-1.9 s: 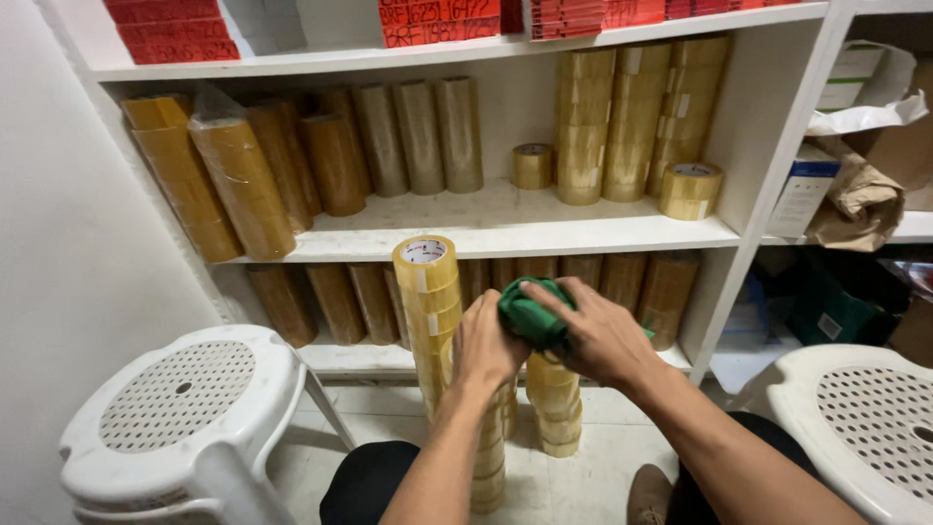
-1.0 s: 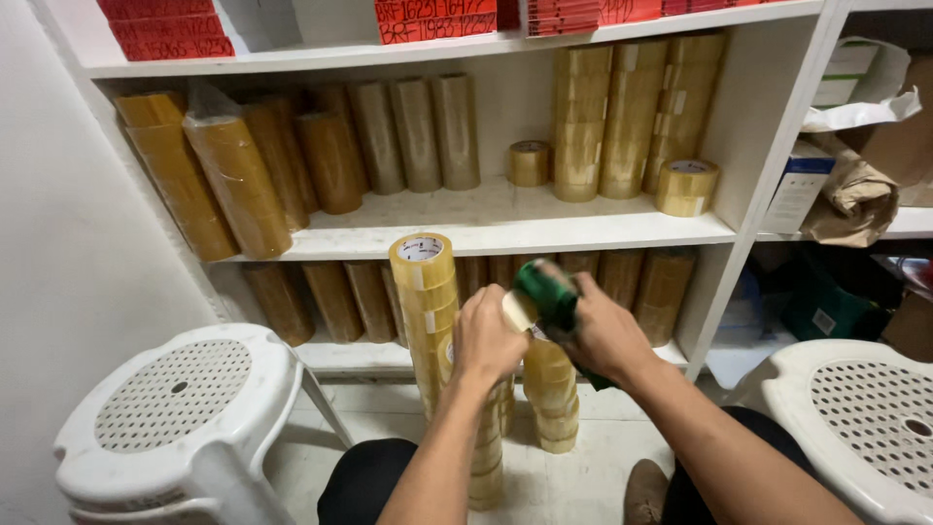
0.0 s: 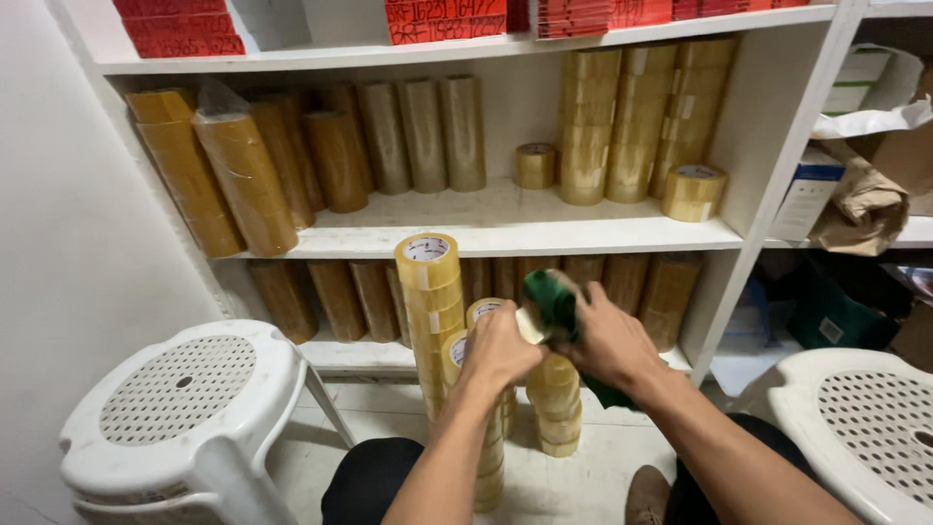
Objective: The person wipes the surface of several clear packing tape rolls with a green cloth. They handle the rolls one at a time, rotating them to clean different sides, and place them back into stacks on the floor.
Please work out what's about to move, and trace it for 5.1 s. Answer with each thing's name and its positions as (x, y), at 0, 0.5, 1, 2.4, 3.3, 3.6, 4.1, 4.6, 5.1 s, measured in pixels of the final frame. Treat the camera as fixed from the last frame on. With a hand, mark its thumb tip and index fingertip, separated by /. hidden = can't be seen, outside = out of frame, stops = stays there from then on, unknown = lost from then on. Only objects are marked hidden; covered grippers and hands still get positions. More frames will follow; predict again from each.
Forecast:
green cloth: (553, 305) (535, 315) (556, 297) (553, 293) (538, 315) (559, 292) (541, 307) (551, 291) (568, 292)
clear packing tape roll: (529, 325) (528, 318) (528, 310) (528, 308) (526, 305) (526, 305) (524, 303) (521, 301) (532, 301)
left hand: (543, 350)/(526, 328) (523, 333)/(508, 311) (526, 330)/(514, 312) (531, 329)/(518, 310) (521, 329)/(510, 308) (527, 328)/(513, 308) (522, 326)/(511, 304) (536, 324)/(517, 305) (535, 329)/(517, 306)
right hand: (554, 351)/(559, 294) (558, 359)/(536, 290) (562, 338)/(556, 287) (570, 320)/(548, 264) (556, 345)/(526, 284) (574, 335)/(560, 262) (554, 338)/(535, 275) (563, 323)/(551, 261) (567, 333)/(567, 280)

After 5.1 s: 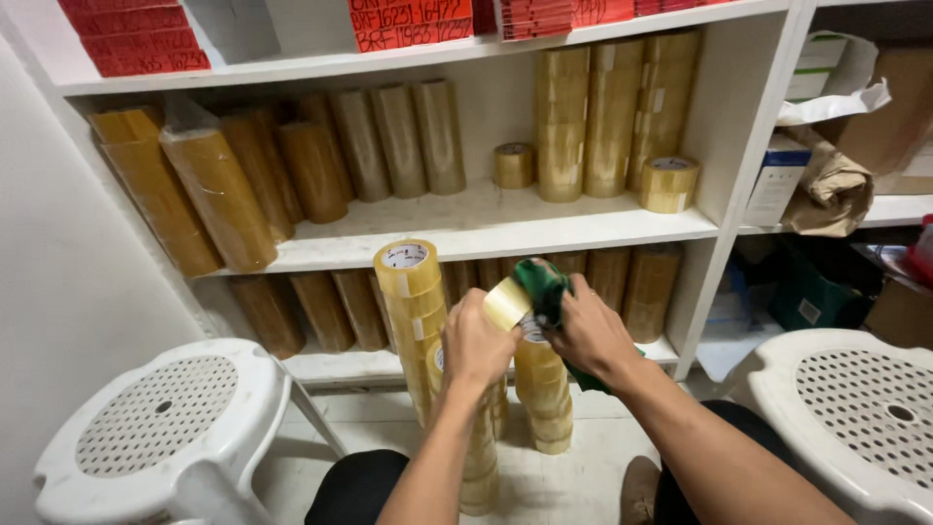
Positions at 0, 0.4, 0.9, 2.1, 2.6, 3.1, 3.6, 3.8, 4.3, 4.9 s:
green cloth: (544, 292) (547, 293) (579, 378) (550, 291) (540, 297) (561, 383) (521, 300) (532, 302) (521, 321) (548, 289)
left hand: (512, 332)/(493, 310) (514, 331)/(497, 310) (534, 331)/(508, 303) (523, 334)/(504, 311) (512, 336)/(498, 313) (526, 328)/(504, 299) (507, 342)/(493, 318) (512, 335)/(496, 318) (504, 334)/(494, 318) (525, 340)/(508, 312)
right hand: (545, 332)/(542, 280) (546, 333)/(551, 283) (503, 345)/(524, 351) (554, 332)/(555, 288) (537, 333)/(545, 284) (491, 330)/(510, 332) (540, 332)/(524, 276) (547, 338)/(532, 279) (537, 351)/(511, 288) (548, 324)/(551, 276)

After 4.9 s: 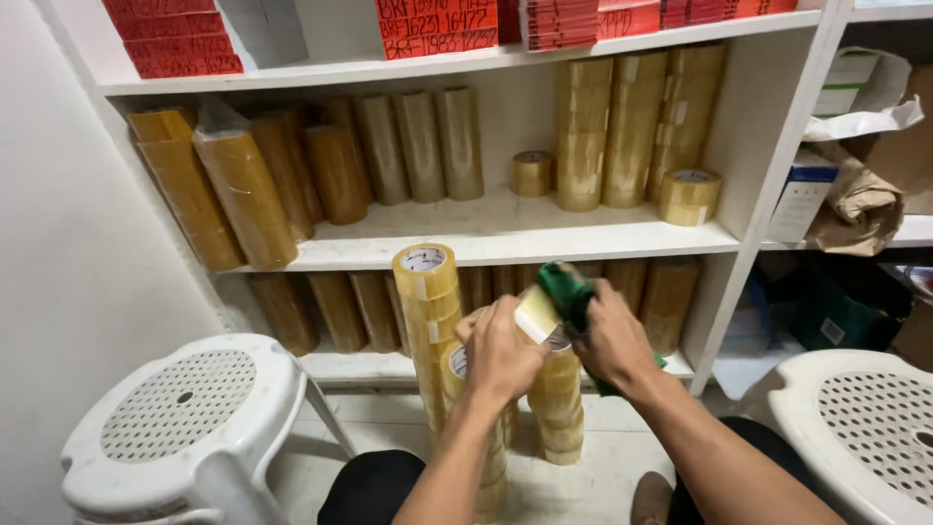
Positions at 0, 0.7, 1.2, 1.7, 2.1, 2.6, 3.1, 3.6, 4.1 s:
green cloth: (567, 298) (598, 396) (539, 324) (547, 317) (591, 332) (588, 342) (571, 342) (573, 333) (582, 381)
clear packing tape roll: (538, 314) (540, 304) (526, 309) (515, 313) (524, 308) (510, 305) (509, 306) (521, 313) (499, 306)
left hand: (542, 347)/(526, 318) (533, 337)/(523, 300) (525, 363)/(515, 329) (525, 339)/(503, 316) (550, 313)/(515, 299) (472, 284)/(474, 305) (512, 277)/(489, 292) (515, 282)/(512, 289) (474, 274)/(481, 294)
right hand: (565, 332)/(571, 285) (531, 325)/(566, 346) (556, 352)/(538, 288) (561, 354)/(546, 287) (552, 328)/(567, 297) (552, 305)/(558, 300) (525, 315)/(532, 303) (544, 307)/(552, 307) (548, 340)/(547, 349)

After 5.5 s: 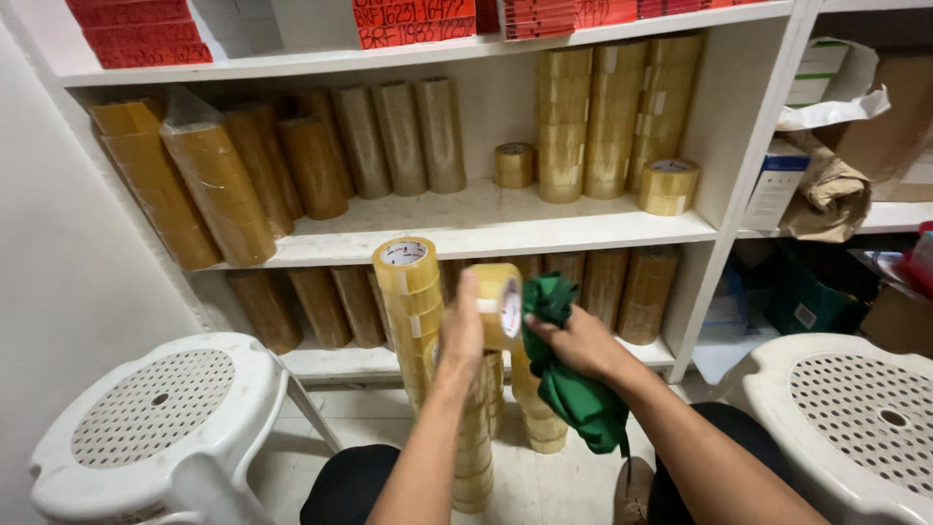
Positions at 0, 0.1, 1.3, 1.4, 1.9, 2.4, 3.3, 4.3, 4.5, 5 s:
green cloth: (570, 372) (558, 384) (551, 382) (539, 362) (560, 290) (533, 307) (533, 334) (546, 327) stops
clear packing tape roll: (494, 305) (467, 302) (459, 293) (472, 294) (494, 299) (495, 296) (498, 290) (536, 281) stops
left hand: (492, 263)/(497, 287) (455, 259)/(464, 285) (441, 260)/(447, 275) (462, 271)/(465, 286) (510, 298)/(500, 311) (496, 310)/(498, 296) (505, 280)/(463, 263) (483, 279)/(487, 288) (532, 287)/(505, 262) (541, 289)/(497, 268)
right hand: (518, 325)/(524, 324) (504, 370)/(511, 355) (512, 359)/(502, 340) (497, 345)/(495, 321) (535, 298)/(542, 256) (536, 340)/(544, 257) (528, 350)/(535, 290) (538, 316)/(578, 244) (530, 320)/(562, 240) (530, 320)/(570, 233)

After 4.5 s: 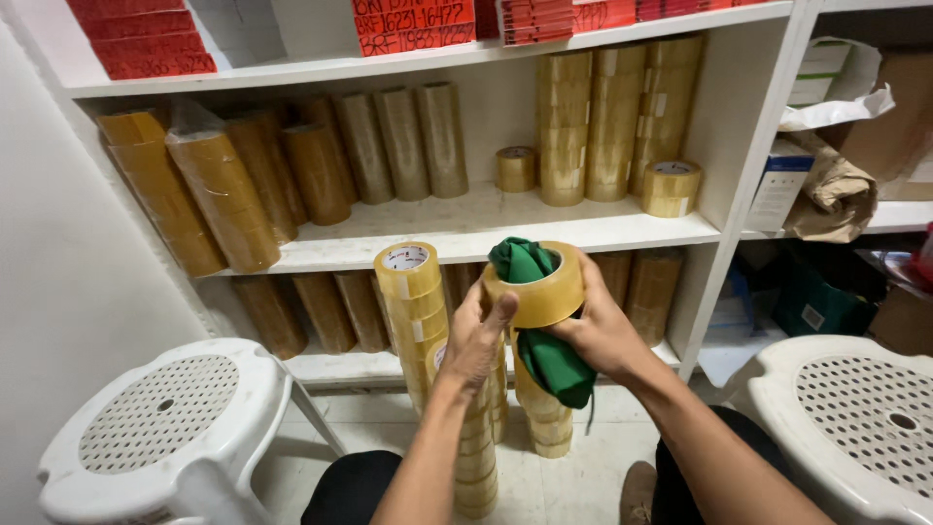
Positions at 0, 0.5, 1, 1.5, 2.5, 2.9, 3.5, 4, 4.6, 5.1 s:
clear packing tape roll: (535, 286) (535, 283) (533, 284) (535, 288) (514, 283) (535, 287) (534, 285) (527, 287) (540, 284) (543, 286)
left hand: (531, 287)/(506, 262) (540, 289)/(498, 268) (533, 284)/(486, 261) (537, 284)/(493, 271) (501, 261)/(470, 242) (524, 283)/(488, 275) (529, 277)/(508, 267) (490, 259)/(523, 268) (505, 276)/(496, 283) (515, 280)/(501, 279)
right hand: (531, 320)/(562, 239) (531, 320)/(571, 233) (529, 319)/(579, 232) (533, 325)/(587, 236) (521, 344)/(520, 328) (523, 328)/(538, 325) (515, 338)/(522, 336) (514, 347)/(512, 331) (525, 336)/(542, 330) (528, 334)/(540, 315)

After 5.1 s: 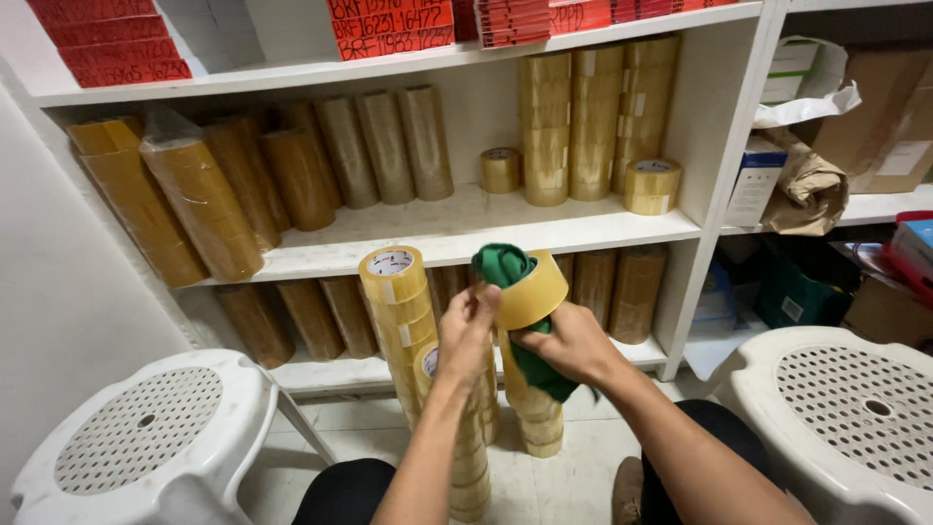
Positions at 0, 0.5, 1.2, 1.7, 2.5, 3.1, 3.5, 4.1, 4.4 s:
left hand: (498, 285)/(485, 284) (481, 281)/(479, 279) (513, 292)/(491, 294) (492, 275)/(493, 277) (496, 283)/(501, 289) (495, 289)/(485, 297) (482, 281)/(485, 298) (499, 276)/(504, 286) (521, 291)/(502, 293)
right hand: (512, 338)/(525, 318) (493, 336)/(503, 337) (512, 340)/(534, 338) (490, 333)/(505, 339) (502, 328)/(516, 339) (517, 325)/(539, 325) (513, 327)/(530, 320) (493, 319)/(511, 332) (503, 328)/(517, 335)

